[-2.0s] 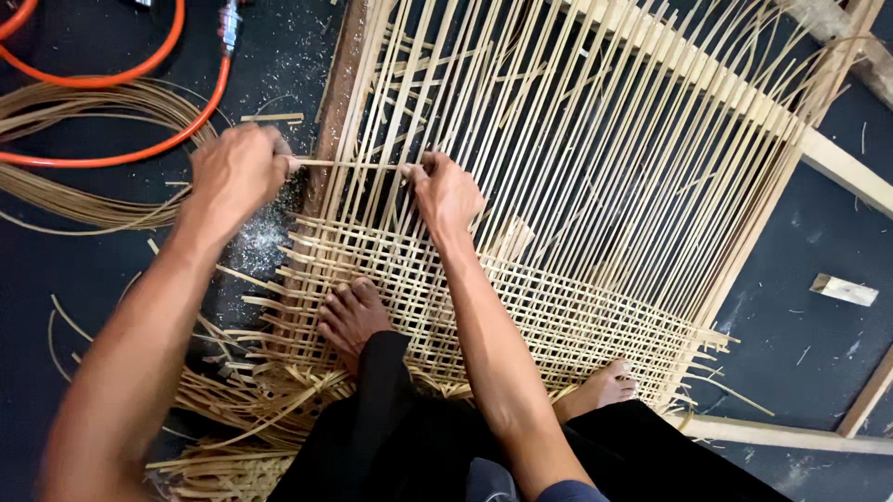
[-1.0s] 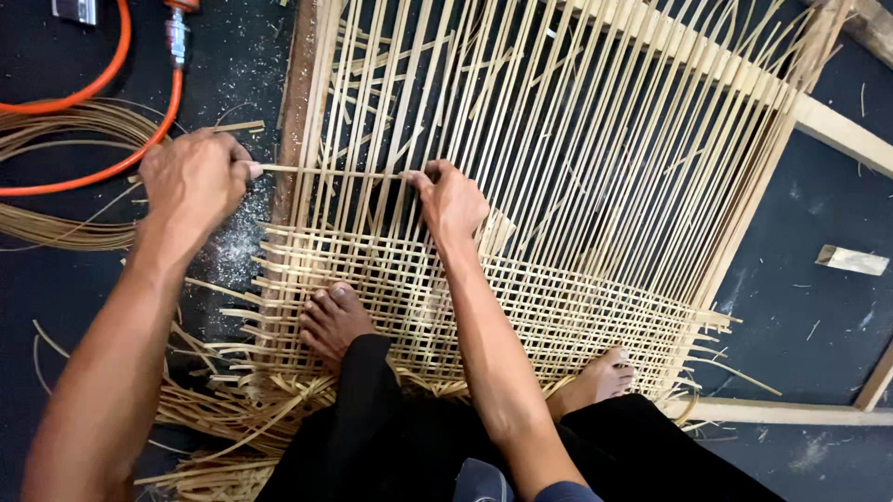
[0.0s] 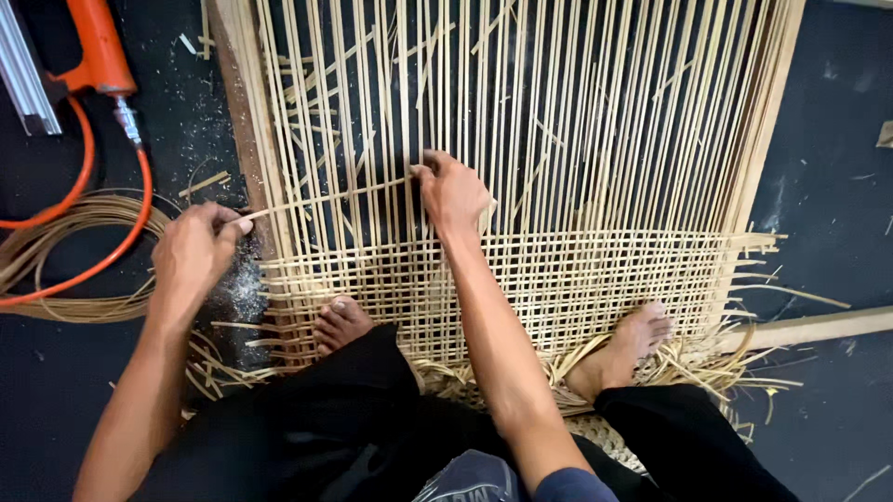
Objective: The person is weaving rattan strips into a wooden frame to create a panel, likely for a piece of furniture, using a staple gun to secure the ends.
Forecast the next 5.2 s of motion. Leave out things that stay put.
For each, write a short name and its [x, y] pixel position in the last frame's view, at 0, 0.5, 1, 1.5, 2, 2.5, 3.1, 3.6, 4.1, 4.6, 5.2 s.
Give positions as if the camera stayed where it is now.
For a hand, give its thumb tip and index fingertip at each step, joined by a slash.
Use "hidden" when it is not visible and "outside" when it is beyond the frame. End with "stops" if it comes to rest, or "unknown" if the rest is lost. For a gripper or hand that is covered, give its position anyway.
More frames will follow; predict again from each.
long rattan weaving strip: [332, 197] [344, 197] [352, 193] [371, 190] [386, 187] [393, 188] [397, 188] [405, 186] [415, 181] [425, 176] [442, 173]
left hand: [243, 222]/[236, 224] [243, 219]/[237, 223] [237, 221]/[240, 222] [255, 217]/[249, 218] [258, 217]/[250, 219] [252, 220]/[251, 221] [241, 219]/[239, 222] [250, 217]/[244, 219] [254, 211]/[248, 212] [252, 212]/[245, 210] [268, 204]/[261, 204]
right hand: [416, 163]/[426, 157] [426, 171]/[446, 179] [445, 165]/[463, 173] [460, 159]/[478, 170] [490, 160]/[496, 169] [490, 163]/[499, 166] [499, 162]/[512, 164] [517, 158]/[530, 155] [533, 159]/[544, 155] [549, 161]/[562, 152] [566, 173]/[572, 180]

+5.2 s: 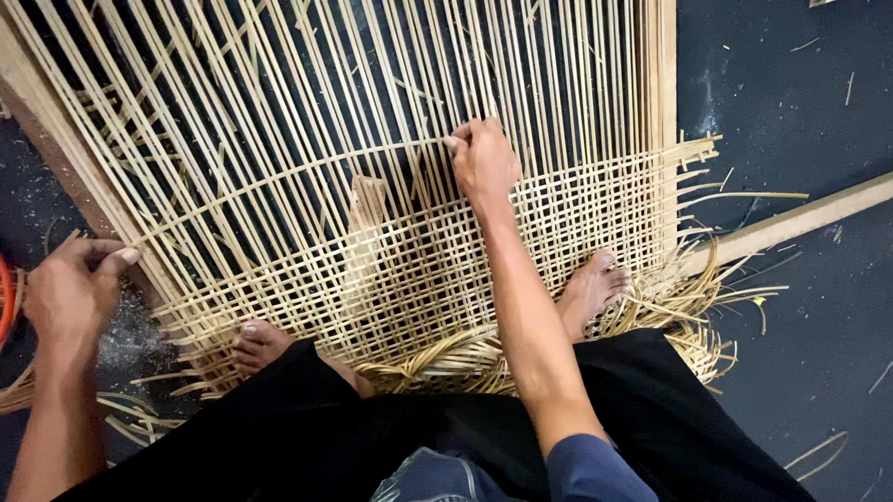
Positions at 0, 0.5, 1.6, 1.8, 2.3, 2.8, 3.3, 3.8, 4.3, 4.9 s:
long rattan weaving strip: [296, 169] [290, 174] [295, 169] [362, 196] [422, 174] [395, 186] [388, 180] [405, 182] stops
left hand: [127, 249]/[123, 250] [111, 259]/[107, 260] [113, 252]/[106, 257] [119, 297]/[113, 293] [126, 297]/[132, 287] [122, 294]/[131, 285] [151, 306]/[158, 293] [188, 299]/[191, 295] [222, 298]/[220, 298] [290, 284]/[287, 275]
right hand: [445, 131]/[456, 138] [446, 115]/[466, 109] [456, 120]/[464, 134] [577, 175]/[581, 178] [744, 153]/[746, 152] [587, 157]/[562, 106] [237, 287]/[205, 279] [237, 296]/[215, 295] [281, 277]/[265, 273] [373, 259]/[358, 245]

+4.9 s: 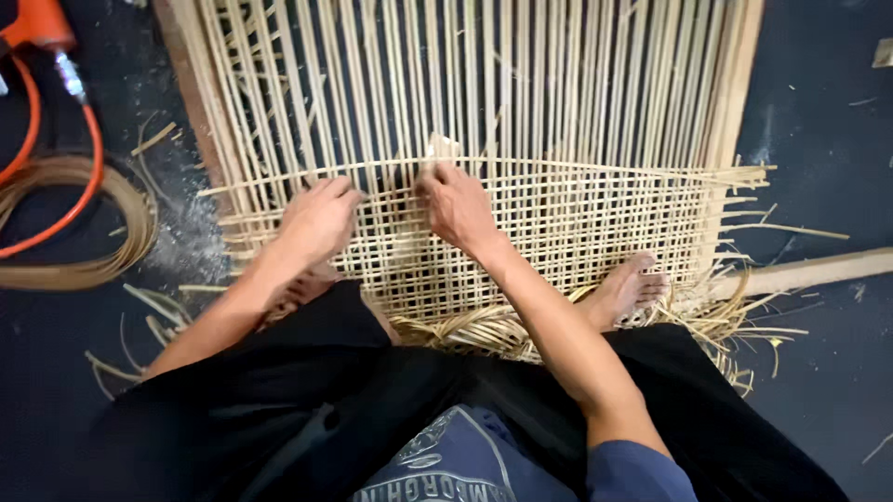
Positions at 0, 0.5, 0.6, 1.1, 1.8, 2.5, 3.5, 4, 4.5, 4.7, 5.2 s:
long rattan weaving strip: [467, 159] [464, 161] [464, 162] [443, 165] [450, 163] [502, 146] [502, 112] [506, 105] [516, 104] [519, 103] [533, 103]
left hand: [353, 221]/[351, 212] [221, 186]/[218, 190] [217, 191]/[219, 188] [177, 179]/[156, 153] [612, 163]/[601, 166] [528, 163]/[523, 167] [532, 130]/[534, 134] [532, 116]/[526, 122] [540, 106]/[534, 115] stops
right hand: [436, 211]/[425, 195] [579, 171]/[583, 161] [582, 171]/[588, 168] [645, 162]/[645, 169] [733, 147]/[735, 145] [559, 125]/[557, 121] [565, 69]/[571, 64] [577, 66]/[584, 70] [591, 78]/[598, 73] [593, 72]/[601, 80] [609, 82]/[616, 91]

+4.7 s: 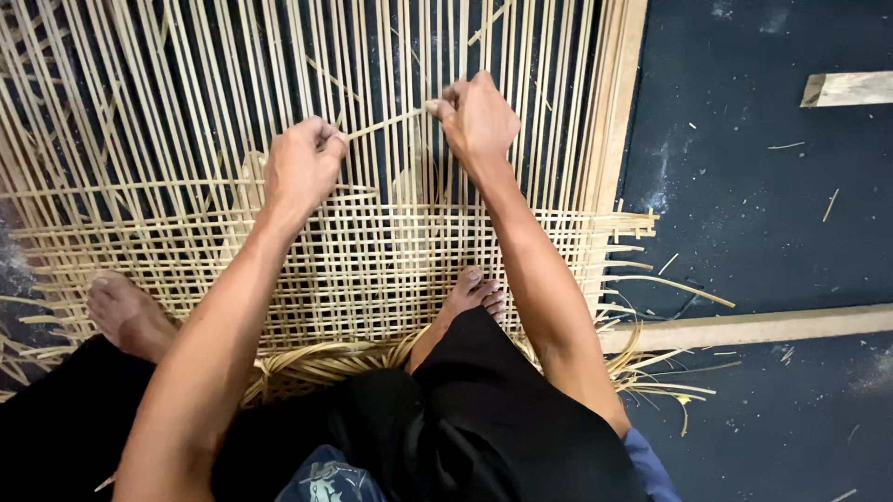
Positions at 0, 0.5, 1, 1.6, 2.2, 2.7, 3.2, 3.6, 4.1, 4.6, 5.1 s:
long rattan weaving strip: [386, 123] [407, 123] [419, 125] [440, 127] [461, 123] [461, 123] [471, 124] [467, 119] [480, 120] [484, 124] [475, 124]
left hand: [346, 139]/[345, 147] [353, 138]/[354, 148] [362, 135]/[362, 144] [373, 154]/[376, 160] [387, 140]/[394, 142] [374, 145]/[380, 149] [381, 143]/[393, 146] [383, 147]/[387, 150] [380, 154]/[390, 152] [380, 162]/[391, 157] [379, 155]/[384, 152]
right hand: [428, 101]/[441, 109] [453, 111]/[465, 122] [475, 117]/[484, 124] [505, 124]/[511, 128] [533, 124]/[535, 131] [543, 128]/[548, 116] [553, 121]/[560, 119] [555, 108]/[562, 113] [576, 115]/[581, 112] [592, 111]/[597, 104] [598, 121]/[593, 118]

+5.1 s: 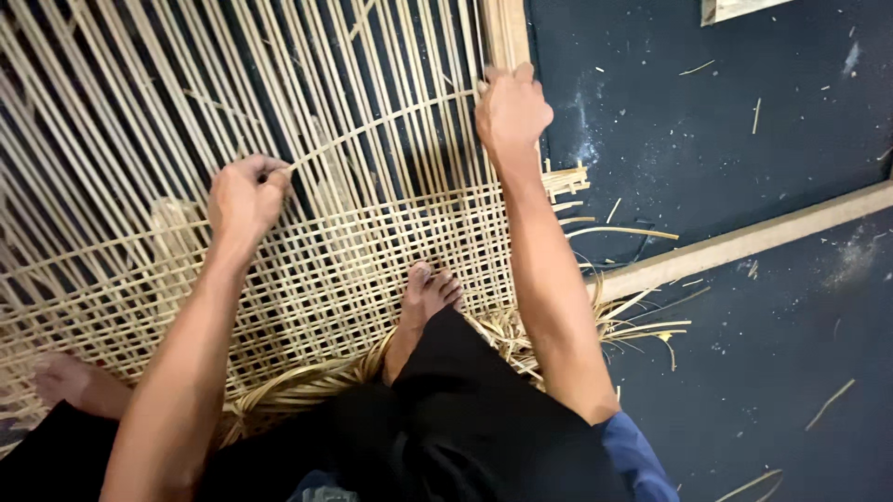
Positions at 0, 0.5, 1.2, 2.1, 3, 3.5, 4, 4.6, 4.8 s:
long rattan weaving strip: [374, 123] [402, 178] [371, 186] [369, 183] [370, 185] [380, 181] [370, 180] [382, 176] [379, 176]
bundle of short rattan pieces: [565, 180] [565, 180] [565, 180] [565, 180] [565, 180] [565, 180] [565, 180] [576, 180] [589, 171]
left hand: [281, 176]/[289, 172] [323, 230]/[317, 198] [529, 188]/[533, 168] [522, 168]/[523, 157] [510, 169]/[507, 164] [514, 167]/[530, 175] [514, 180]/[524, 163] [502, 202]/[521, 185] [505, 203]/[522, 184]
right hand: [497, 91]/[494, 88] [549, 160]/[549, 167] [561, 163]/[564, 169] [539, 167]/[524, 159] [548, 175]/[533, 151] [544, 155]/[545, 154] [567, 154]/[582, 145] [580, 180]/[589, 183] [609, 169]/[616, 173]

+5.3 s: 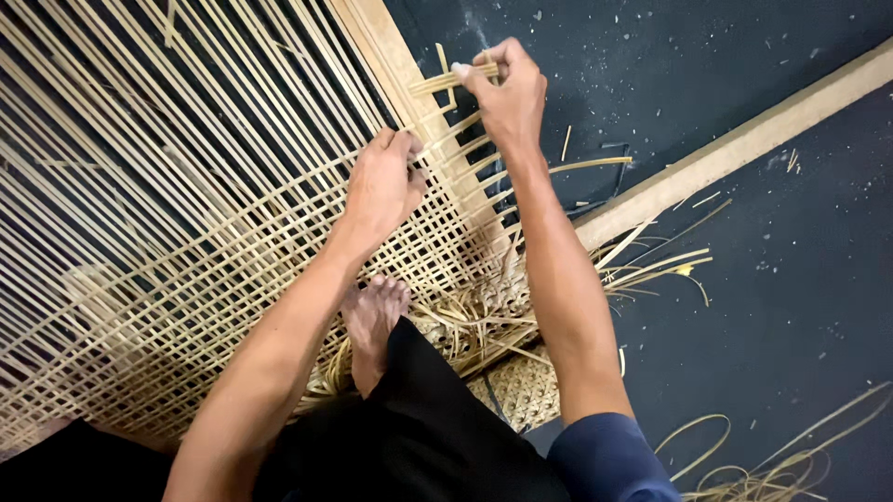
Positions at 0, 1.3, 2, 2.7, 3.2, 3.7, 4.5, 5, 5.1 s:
long rattan weaving strip: [304, 176] [304, 176] [255, 211] stops
bundle of short rattan pieces: [449, 79] [446, 123] [431, 122] [467, 109] stops
orange pneumatic staple gun: hidden hidden hidden outside outside outside [502, 261] [472, 242] [472, 242]
left hand: [414, 175]/[419, 149] [416, 177]/[418, 136] [327, 285]/[333, 266] outside outside unknown
right hand: [462, 65]/[480, 68] [464, 110]/[456, 113] [410, 145]/[396, 120] outside outside outside/[36, 449] [505, 273]/[505, 266] [485, 213]/[492, 204] [470, 142]/[470, 120]

